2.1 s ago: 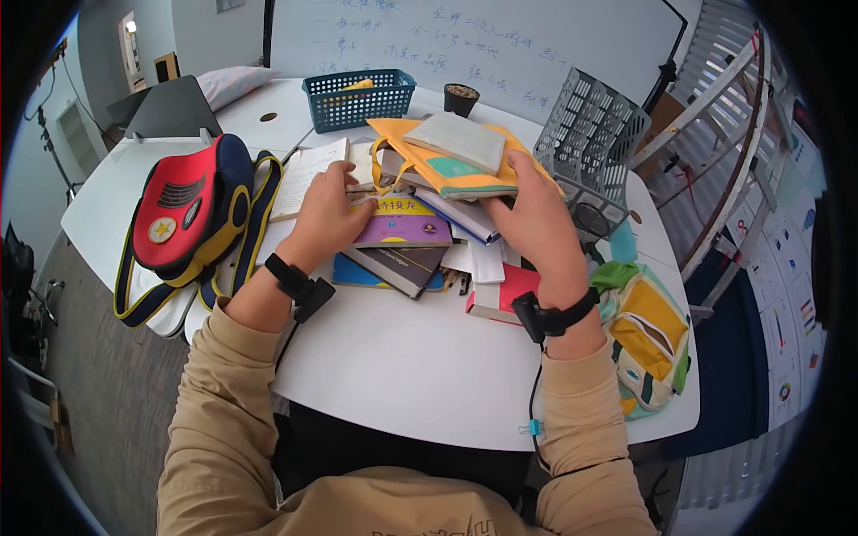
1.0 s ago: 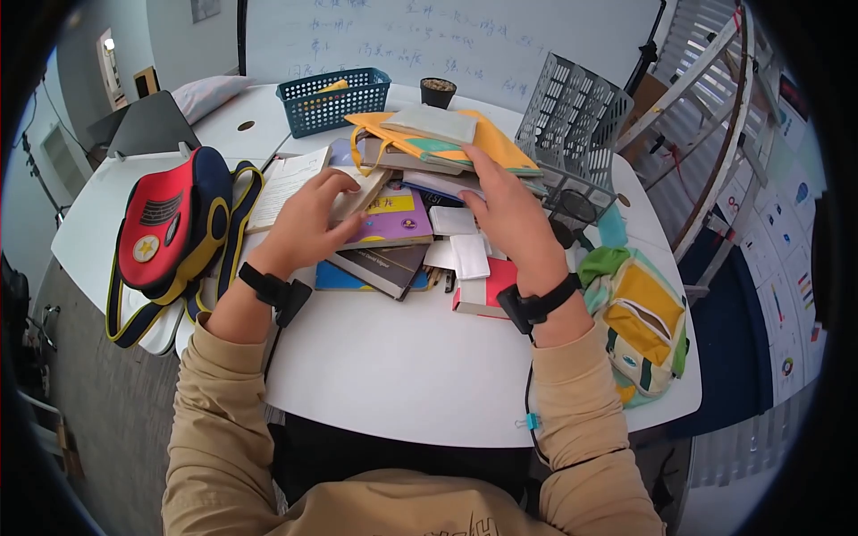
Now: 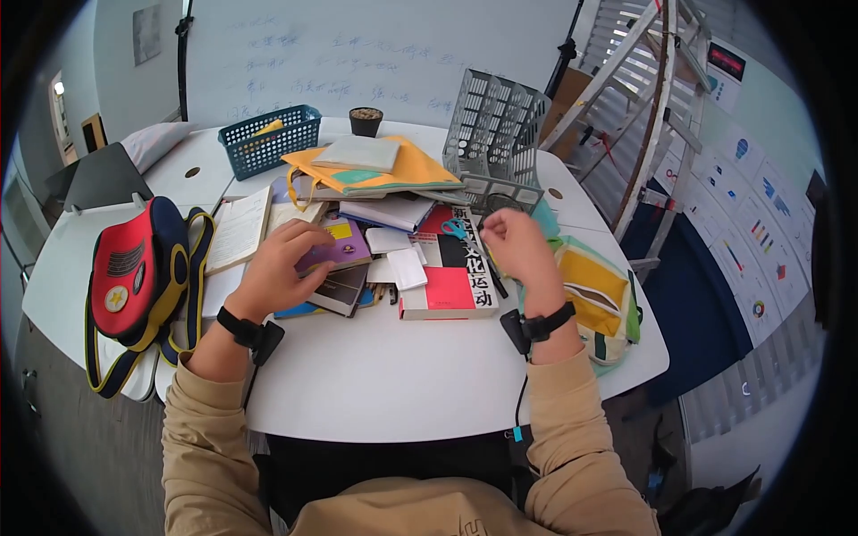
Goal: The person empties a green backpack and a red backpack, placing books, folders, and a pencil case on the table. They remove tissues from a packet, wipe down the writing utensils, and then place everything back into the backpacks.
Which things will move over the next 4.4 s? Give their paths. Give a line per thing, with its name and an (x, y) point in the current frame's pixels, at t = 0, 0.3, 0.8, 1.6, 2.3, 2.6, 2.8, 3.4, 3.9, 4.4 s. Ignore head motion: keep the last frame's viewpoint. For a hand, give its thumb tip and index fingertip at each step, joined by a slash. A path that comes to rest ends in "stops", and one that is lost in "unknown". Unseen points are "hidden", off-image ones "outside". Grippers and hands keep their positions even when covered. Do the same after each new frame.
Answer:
blue-handled scissors: (457, 230) (457, 230) (457, 230) (453, 234) (472, 243) (475, 254) (482, 262) (490, 269) (480, 272) (471, 278)
right hand: (484, 231)/(490, 226) (478, 254)/(487, 253) (485, 247)/(488, 245) (492, 225)/(485, 226) (497, 222)/(496, 227) (490, 224)/(491, 235) (488, 226)/(486, 235) (501, 215)/(491, 232) (494, 225)/(485, 221) (473, 232)/(476, 221)

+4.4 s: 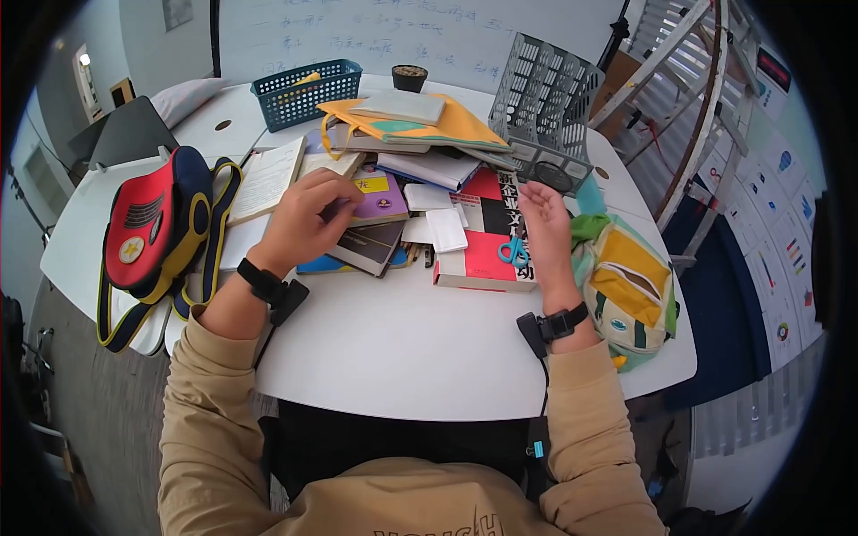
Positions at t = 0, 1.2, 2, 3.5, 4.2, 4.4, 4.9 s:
blue-handled scissors: (515, 247) (526, 232) (538, 216) (538, 216) hidden hidden hidden
folded white tissue: (428, 197) (428, 197) (428, 197) (437, 195) (496, 196) stops
right hand: (522, 196)/(525, 186) (510, 230)/(521, 227) (479, 229)/(489, 206) (438, 236)/(439, 212) (508, 205)/(514, 193) (507, 207)/(512, 195) (506, 214)/(510, 203)

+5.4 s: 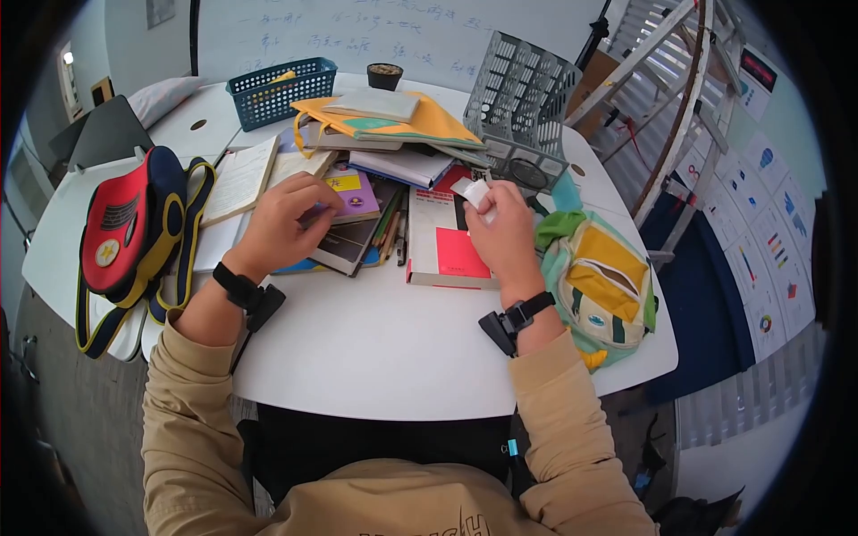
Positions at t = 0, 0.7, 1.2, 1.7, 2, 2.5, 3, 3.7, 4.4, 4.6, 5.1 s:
yellow fabric document bag: (387, 121) (387, 121) (387, 121) (370, 119) (367, 118) (296, 102) (336, 107) (352, 100) (399, 37) (414, 61) (453, 139)
plastic-covered pale notebook: (371, 105) (371, 105) (371, 105) (368, 102) (370, 94) (262, 133) (235, 223) stops
folded white tissue: (473, 193) (470, 204) (466, 216) stops
left hand: (326, 211)/(334, 207) (324, 211)/(332, 208) (319, 210)/(326, 207) (318, 215)/(324, 208) (318, 216)/(322, 210) (324, 221)/(329, 213) (326, 226)/(333, 216) (355, 267)/(364, 264) (324, 180)/(308, 149) (307, 167)/(321, 162) (332, 188)/(348, 183)
right hand: (473, 209)/(486, 203) (470, 216)/(482, 197) (484, 190)/(508, 170) (374, 120)/(397, 93) (380, 103)/(402, 112) (288, 112)/(287, 104) (346, 147)/(341, 88) (387, 106)/(386, 101) outside outside (580, 54)/(538, 56)

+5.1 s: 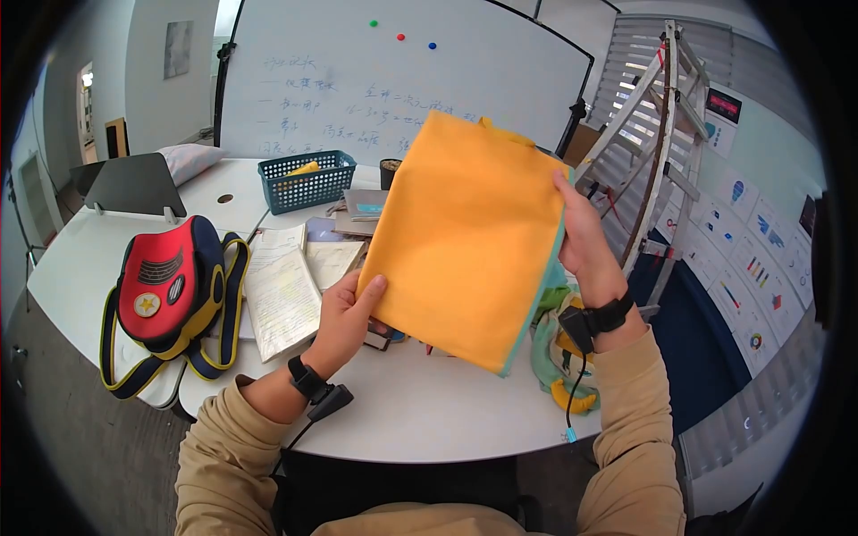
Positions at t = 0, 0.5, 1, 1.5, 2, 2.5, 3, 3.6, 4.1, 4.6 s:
yellow fabric document bag: (465, 241) (454, 298) (441, 270) (548, 187) (588, 154) (534, 167) (530, 182) (540, 182) stops
gray fabric document bag: (367, 204) (367, 204) (367, 204) (367, 204) (367, 204) (367, 204) (367, 204) (367, 204) (374, 192) (427, 133)
left hand: (382, 280)/(389, 276) (393, 289)/(396, 262) (372, 279)/(360, 241) (362, 271)/(357, 250) (361, 273)/(354, 253) (364, 279)/(357, 256) (369, 282)/(361, 260) (373, 288)/(368, 264) (377, 291)/(372, 270) (378, 286)/(362, 257)
right hand: (557, 171)/(528, 174) (517, 211)/(497, 220) (498, 256)/(488, 254) (609, 159)/(595, 183) (618, 148)/(618, 169) (579, 162)/(579, 174) (570, 191)/(566, 213) (532, 166)/(550, 155) (426, 205)/(421, 199) (508, 122)/(497, 123)

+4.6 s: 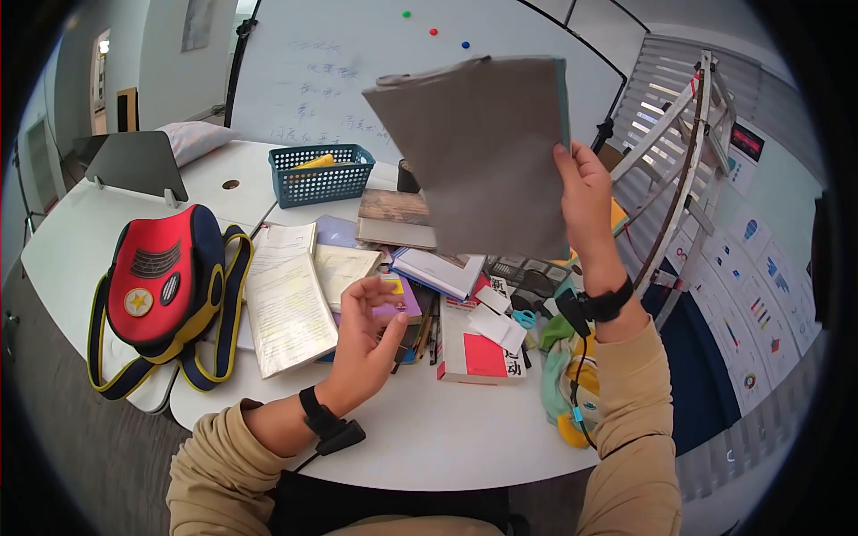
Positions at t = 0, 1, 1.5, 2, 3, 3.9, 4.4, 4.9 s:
gray fabric document bag: (485, 154) (527, 270) (625, 190) (614, 203) (582, 215) (594, 230) stops
folded white tissue: (488, 323) (488, 323) (488, 323) (488, 323) (488, 323) (488, 320) (461, 344) (457, 343)
folded white tissue: (513, 336) (513, 336) (513, 336) (513, 336) (513, 336) (513, 336) (513, 336) (476, 326)
left hand: (399, 314)/(384, 279) (415, 328)/(421, 313) (407, 318)/(407, 306) (404, 316)/(403, 304) (405, 318)/(404, 303) (412, 323)/(411, 310) (418, 328)/(417, 315) (416, 330)/(416, 316)
right hand: (560, 146)/(547, 144) (611, 229)/(609, 248) (685, 179)/(677, 186) (656, 178)/(648, 185) (610, 211)/(618, 214) (491, 337)/(498, 309) (465, 358)/(466, 337) (498, 321)/(497, 320)

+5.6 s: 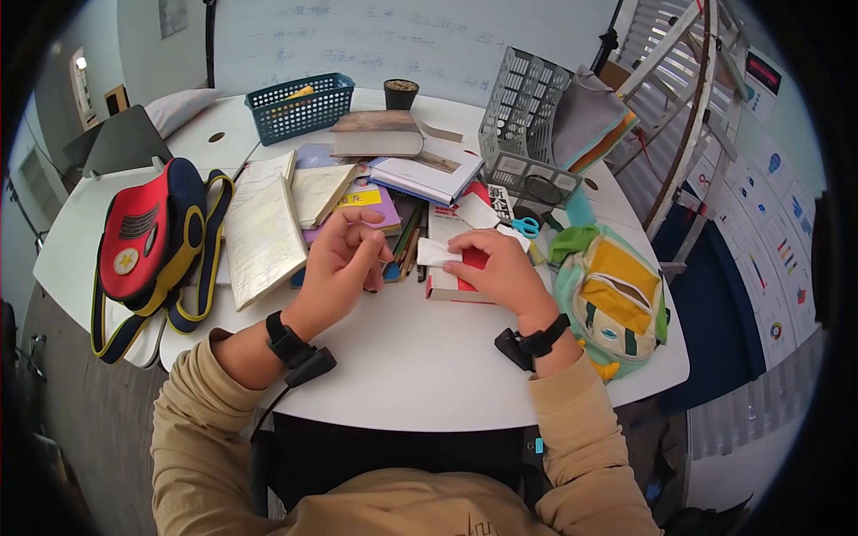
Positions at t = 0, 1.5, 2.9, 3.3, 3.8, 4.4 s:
white book with blue spine: (426, 172) (426, 172) (578, 79) (533, 76) (519, 91) (508, 102)
folded white tissue: (437, 252) (458, 240) stops
right hand: (450, 269)/(458, 251) (485, 223)/(491, 220) (545, 119)/(559, 129) (526, 119)/(537, 117) (511, 131)/(523, 134) (468, 193)/(480, 176)

